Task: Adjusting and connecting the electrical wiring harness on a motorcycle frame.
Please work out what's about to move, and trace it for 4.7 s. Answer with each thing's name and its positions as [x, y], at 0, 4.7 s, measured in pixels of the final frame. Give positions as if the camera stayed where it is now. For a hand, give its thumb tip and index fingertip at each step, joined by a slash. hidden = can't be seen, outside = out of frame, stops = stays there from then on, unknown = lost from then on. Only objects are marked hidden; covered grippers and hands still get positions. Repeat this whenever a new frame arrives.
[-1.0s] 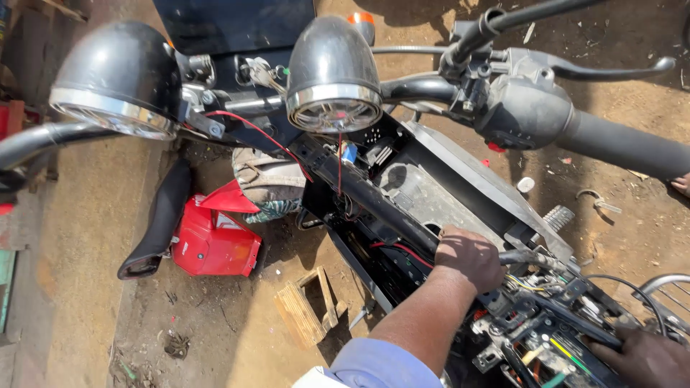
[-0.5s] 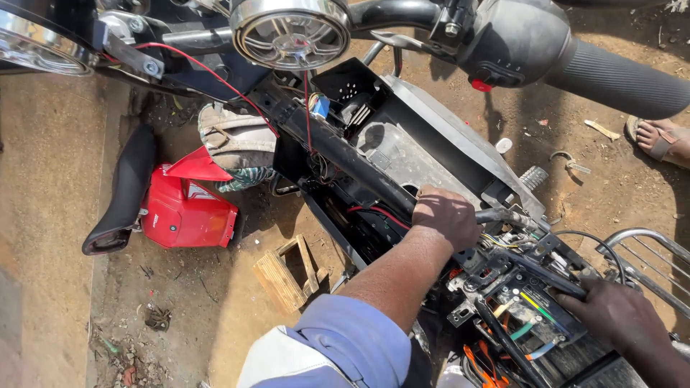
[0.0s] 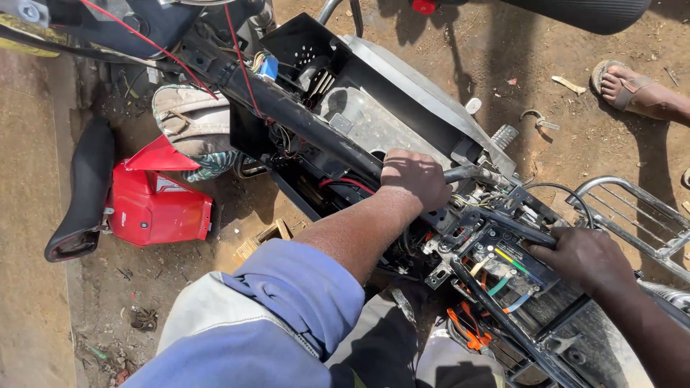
left hand: [448, 178]/[422, 192] [341, 223]/[358, 219]
right hand: [530, 246]/[551, 253] [593, 255]/[598, 241]

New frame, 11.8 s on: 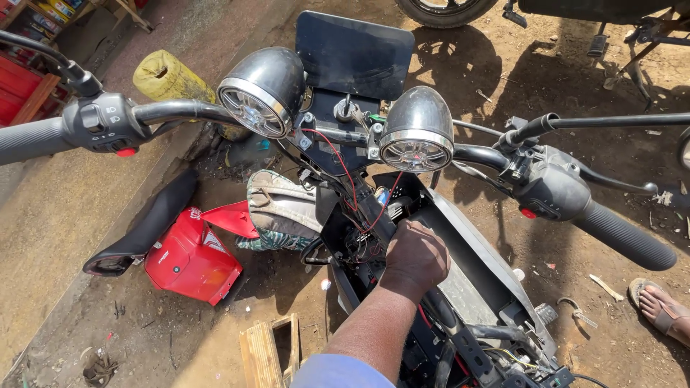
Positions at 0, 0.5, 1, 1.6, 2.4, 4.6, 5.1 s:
left hand: [435, 250]/[425, 254] [439, 252]/[429, 257] [434, 247]/[425, 253] [424, 243]/[414, 247] [434, 244]/[420, 244] [426, 243]/[402, 252] [420, 241]/[399, 249]

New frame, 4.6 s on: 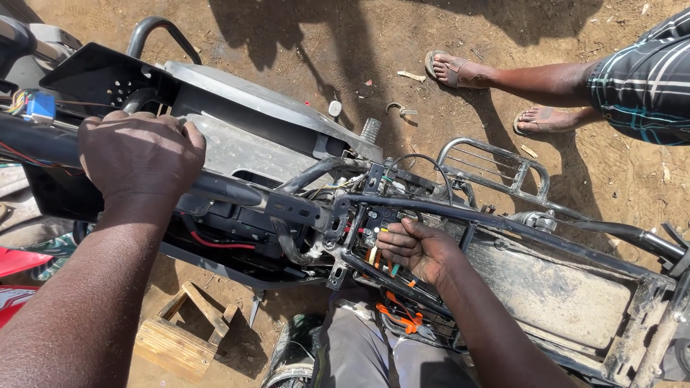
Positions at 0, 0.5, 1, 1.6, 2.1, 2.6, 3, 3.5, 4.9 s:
left hand: [175, 129]/[161, 158] [168, 131]/[156, 157] [110, 116]/[108, 110] [111, 117]/[108, 124] [106, 117]/[109, 126] [110, 112]/[114, 125] [110, 114]/[111, 122] [170, 121]/[155, 154] [103, 112]/[106, 124]
right hand: [404, 222]/[390, 229] [403, 221]/[389, 229] [374, 265]/[360, 238] [372, 261]/[365, 243] [371, 259]/[360, 242] [370, 259]/[361, 242] [370, 260]/[359, 241] [370, 260]/[359, 239] [367, 259]/[354, 241]

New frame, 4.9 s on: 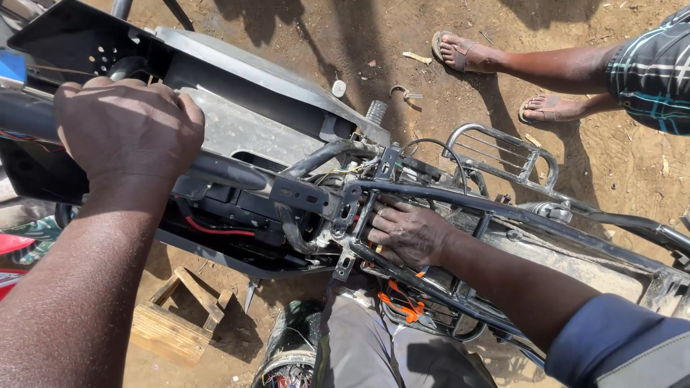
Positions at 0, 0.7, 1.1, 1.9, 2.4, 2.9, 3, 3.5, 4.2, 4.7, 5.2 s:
left hand: [94, 91]/[97, 104] [172, 100]/[163, 132] [169, 105]/[161, 135] [174, 101]/[158, 129] [174, 99]/[161, 127] [173, 101]/[160, 130] [174, 100]/[162, 128] [179, 99]/[160, 123] [176, 98]/[166, 127] [172, 98]/[161, 129] [87, 86]/[104, 116]
right hand: [377, 254]/[362, 234] [383, 256]/[375, 240] [382, 255]/[374, 238] [382, 252]/[376, 237] [381, 253]/[375, 237] [380, 252]/[373, 237] [379, 253]/[370, 237] [381, 252]/[371, 237] [381, 254]/[367, 233] [373, 196]/[367, 186] [367, 177]/[372, 179]

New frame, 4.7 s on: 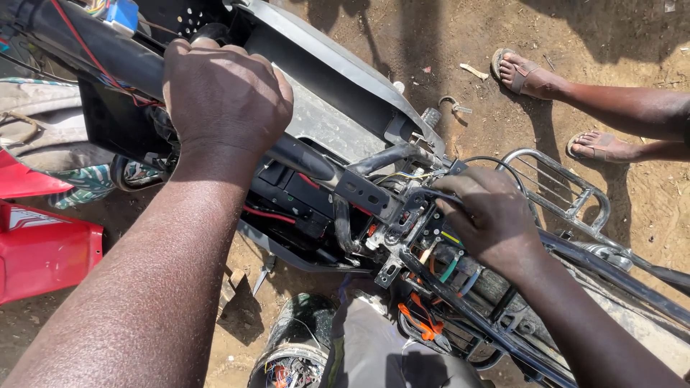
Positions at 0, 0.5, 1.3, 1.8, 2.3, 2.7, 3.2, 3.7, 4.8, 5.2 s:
left hand: [256, 68]/[238, 98] [188, 41]/[198, 74] [193, 47]/[200, 71] [234, 77]/[220, 97] [262, 77]/[231, 109] [242, 93]/[223, 118] [240, 85]/[230, 109] [197, 90]/[205, 91] [233, 77]/[234, 108] [210, 88]/[216, 104]
right hand: [437, 204]/[431, 193] [426, 183]/[434, 187] [509, 166]/[504, 166] [579, 216]/[585, 225] [586, 225]/[586, 233] [590, 228]/[583, 243] [586, 231]/[578, 243] [576, 230]/[573, 242] [572, 224]/[573, 236] [573, 224]/[572, 238]

